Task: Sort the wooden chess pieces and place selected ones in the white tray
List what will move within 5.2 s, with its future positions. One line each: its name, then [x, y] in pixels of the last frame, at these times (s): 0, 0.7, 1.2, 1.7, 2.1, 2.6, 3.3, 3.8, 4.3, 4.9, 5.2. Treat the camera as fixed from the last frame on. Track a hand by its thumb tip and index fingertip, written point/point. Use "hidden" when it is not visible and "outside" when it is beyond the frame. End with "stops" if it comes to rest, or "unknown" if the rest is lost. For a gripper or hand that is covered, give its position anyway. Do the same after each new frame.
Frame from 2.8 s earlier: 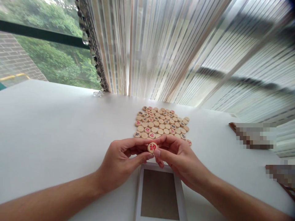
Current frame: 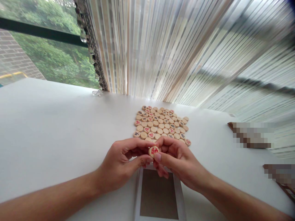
wooden chess piece with red 帅: [154, 152] [155, 155] [157, 158] [154, 152] [157, 156] [153, 149] [152, 147] [152, 146] [152, 149] [154, 156] [152, 151]
left hand: [154, 159]/[158, 146] [155, 165]/[161, 152] [153, 164]/[159, 153] [153, 161]/[160, 147] [153, 164]/[161, 151] [153, 156]/[155, 144] [152, 152]/[151, 143] [151, 152]/[152, 142] [152, 159]/[154, 143] [155, 164]/[159, 155] [154, 161]/[158, 145]
right hand: [151, 158]/[156, 155] [149, 162]/[157, 160] [148, 174]/[158, 159] [149, 162]/[154, 155] [146, 164]/[159, 160] [153, 151]/[152, 149] [151, 155]/[152, 143] [151, 155]/[150, 142] [152, 151]/[155, 161] [146, 162]/[157, 162] [153, 154]/[154, 158]

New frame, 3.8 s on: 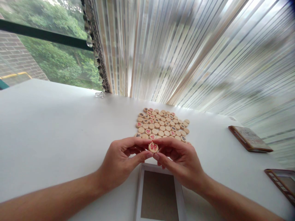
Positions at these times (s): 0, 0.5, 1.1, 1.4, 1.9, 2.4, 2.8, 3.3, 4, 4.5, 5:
wooden chess piece with red 帅: [153, 147] [154, 151] [155, 157] [154, 153] [157, 159] [155, 158] [155, 158] [154, 152] [156, 159] [160, 160] [157, 158]
left hand: [153, 154]/[153, 144] [154, 160]/[156, 145] [156, 166]/[161, 156] [156, 162]/[160, 147] [155, 167]/[160, 157] [158, 166]/[162, 155] [157, 167]/[160, 156] [155, 160]/[156, 145] [150, 161]/[156, 161] [143, 149]/[149, 146] [157, 168]/[160, 152]
right hand: [153, 157]/[151, 144] [154, 152]/[156, 162] [148, 164]/[158, 164] [155, 155]/[155, 159] [147, 169]/[159, 165] [151, 163]/[157, 163] [152, 162]/[156, 163] [150, 165]/[154, 157] [152, 172]/[153, 159] [158, 170]/[159, 164] [157, 150]/[158, 169]

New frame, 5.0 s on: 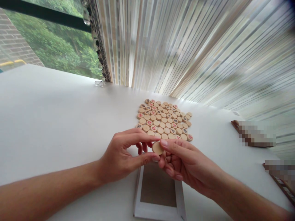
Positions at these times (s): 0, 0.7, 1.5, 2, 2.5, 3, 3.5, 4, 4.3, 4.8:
wooden chess piece with red 帅: [158, 148] [158, 146] [149, 164] [148, 163] [147, 162] stops
left hand: [158, 157]/[162, 142] [156, 155]/[161, 141] [147, 142]/[151, 145] [148, 143]/[151, 146] [148, 143]/[151, 146] [148, 141]/[151, 143] [144, 126]/[146, 127] [136, 96]/[137, 96] [139, 101]/[140, 102] [141, 106]/[143, 107]
right hand: [159, 140]/[159, 158] [161, 142]/[157, 154] [154, 170]/[149, 167] [149, 165]/[146, 166] [149, 163]/[147, 167] [151, 166]/[147, 166] [153, 167]/[149, 170] [170, 139]/[170, 150] [191, 110]/[189, 118] [204, 107]/[198, 114]

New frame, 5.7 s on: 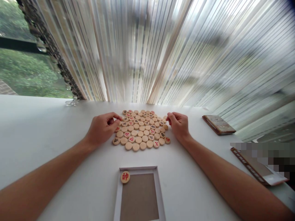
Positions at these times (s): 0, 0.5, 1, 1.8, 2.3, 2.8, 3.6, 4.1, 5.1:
wooden chess piece with red 兵: [150, 144] [150, 144] [150, 144] [150, 144] [150, 144] [150, 144] [154, 153] [157, 159] [158, 160]
wooden chess piece with black 士: [136, 147] [136, 147] [136, 147] [136, 147] [136, 147] [136, 147] [135, 148] [136, 148] [135, 154]
wooden chess piece with red character: [143, 145] [143, 145] [143, 145] [143, 145] [143, 145] [143, 145] [143, 146] [145, 146] [144, 151]
left hand: [119, 121]/[121, 122] [119, 121]/[121, 122] [120, 121]/[121, 123] [121, 121]/[122, 124] [127, 137]/[127, 139] [125, 134]/[126, 138] [134, 150]/[133, 149] [137, 150]/[135, 147] [136, 141]/[138, 140]
right hand: [168, 113]/[167, 122] [167, 114]/[166, 122] [166, 115]/[164, 123] [164, 116]/[164, 126] [150, 149]/[151, 145] [151, 146]/[154, 148] [146, 151]/[144, 149] [144, 147]/[147, 150] [147, 141]/[146, 141]

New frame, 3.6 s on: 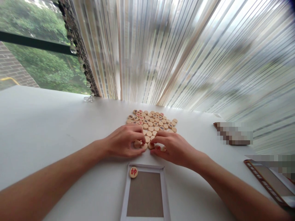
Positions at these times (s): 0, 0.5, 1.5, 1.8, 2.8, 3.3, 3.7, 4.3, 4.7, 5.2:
wooden chess piece with red 兵: [162, 153] [165, 160] stops
left hand: [143, 148]/[142, 147] [146, 148]/[143, 145] [145, 139]/[148, 139] [146, 141]/[150, 139] [145, 134]/[146, 134] [136, 126]/[137, 127] [138, 142]/[140, 143] [136, 149]/[140, 147] [136, 145]/[141, 140] [136, 142]/[141, 139]
right hand: [153, 150]/[152, 148] [153, 146]/[155, 150] [155, 141]/[155, 141] [155, 141]/[157, 145] [156, 136]/[153, 136] [156, 136]/[154, 137] [157, 132]/[157, 137] [158, 130]/[157, 133] stops

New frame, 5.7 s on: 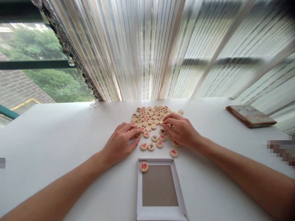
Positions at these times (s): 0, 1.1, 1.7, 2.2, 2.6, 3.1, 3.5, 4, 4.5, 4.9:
left hand: [139, 137]/[143, 134] [140, 136]/[144, 134] [136, 135]/[138, 129] [139, 135]/[141, 134] [138, 132]/[138, 129] [136, 131]/[137, 130] [136, 131]/[137, 130] [144, 127]/[146, 129] [155, 127]/[152, 128] [154, 129]/[152, 128]
right hand: [164, 125]/[163, 128] [164, 126]/[163, 128] [164, 125]/[163, 128] [164, 126]/[163, 129] [163, 126]/[163, 129] [164, 127]/[163, 130] [167, 122]/[164, 125] [163, 122]/[162, 121] [162, 125]/[163, 125] [161, 126]/[163, 129]

